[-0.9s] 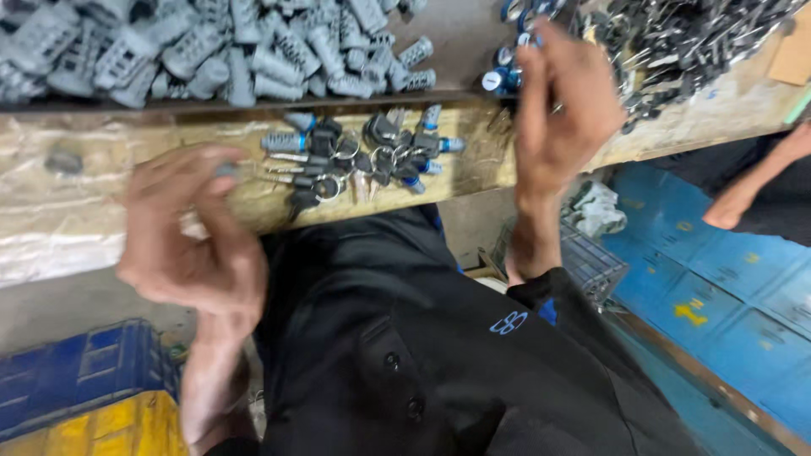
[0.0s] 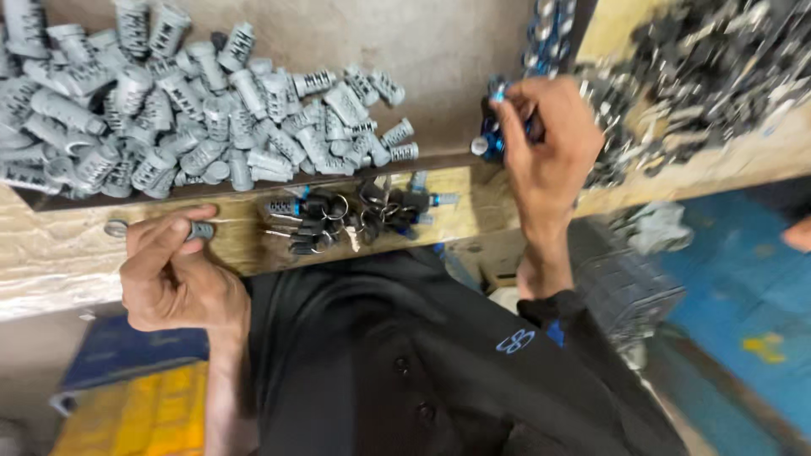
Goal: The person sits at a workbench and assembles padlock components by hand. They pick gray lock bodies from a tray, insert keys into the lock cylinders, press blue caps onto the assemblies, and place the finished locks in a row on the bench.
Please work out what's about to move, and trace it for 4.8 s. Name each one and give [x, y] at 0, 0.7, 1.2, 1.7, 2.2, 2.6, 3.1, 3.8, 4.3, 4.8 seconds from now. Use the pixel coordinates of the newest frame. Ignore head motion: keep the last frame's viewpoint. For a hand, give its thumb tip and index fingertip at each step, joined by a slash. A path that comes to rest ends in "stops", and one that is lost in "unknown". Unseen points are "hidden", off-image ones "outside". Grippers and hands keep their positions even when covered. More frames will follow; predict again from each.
gray lock cylinder: [200, 231] [178, 228] [319, 249] [360, 261] [199, 233] [220, 226] [229, 216] [259, 247] [303, 281] [368, 271]
blue cap: [498, 92] hidden hidden hidden hidden hidden hidden [476, 207] [472, 180] [454, 208]
left hand: [174, 221]/[178, 223] [156, 236]/[143, 221] [306, 245]/[301, 239] [349, 251]/[348, 251] [190, 243]/[176, 227] [212, 227]/[201, 213] [219, 216]/[211, 207] [241, 246]/[228, 235] [294, 281]/[285, 267] [355, 257]/[366, 256]
right hand: [499, 100]/[516, 93] [488, 101]/[494, 96] [472, 111]/[478, 102] [414, 213]/[418, 211] [353, 250]/[349, 243] [311, 147]/[309, 128] [334, 192]/[324, 171] [471, 205]/[475, 205] [496, 198]/[506, 189] [456, 200]/[460, 201]

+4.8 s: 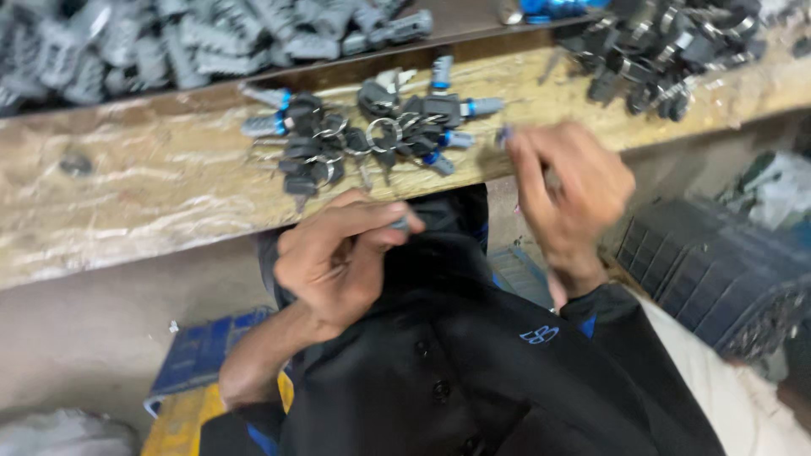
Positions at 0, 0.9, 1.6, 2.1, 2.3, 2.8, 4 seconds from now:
gray lock cylinder: [399, 224] [367, 236] [390, 228] [377, 228] [378, 233] hidden hidden
blue cap: [504, 134] [521, 125] [520, 117] [399, 227] [390, 224] hidden [270, 122]
bunch of black-headed keys: [308, 166] [308, 166] [308, 166] [308, 166] [308, 166] [308, 166] [348, 140]
left hand: [383, 210]/[393, 203] [354, 220]/[351, 217] [386, 216]/[380, 205] [377, 222]/[368, 216] [373, 231]/[366, 226] [387, 234]/[395, 216] [278, 135]/[272, 110]
right hand: [506, 122]/[511, 121] [583, 117]/[590, 130] [512, 125]/[524, 118] [411, 227]/[423, 213] [408, 237]/[413, 217] [378, 253]/[389, 226] [328, 105]/[335, 89]

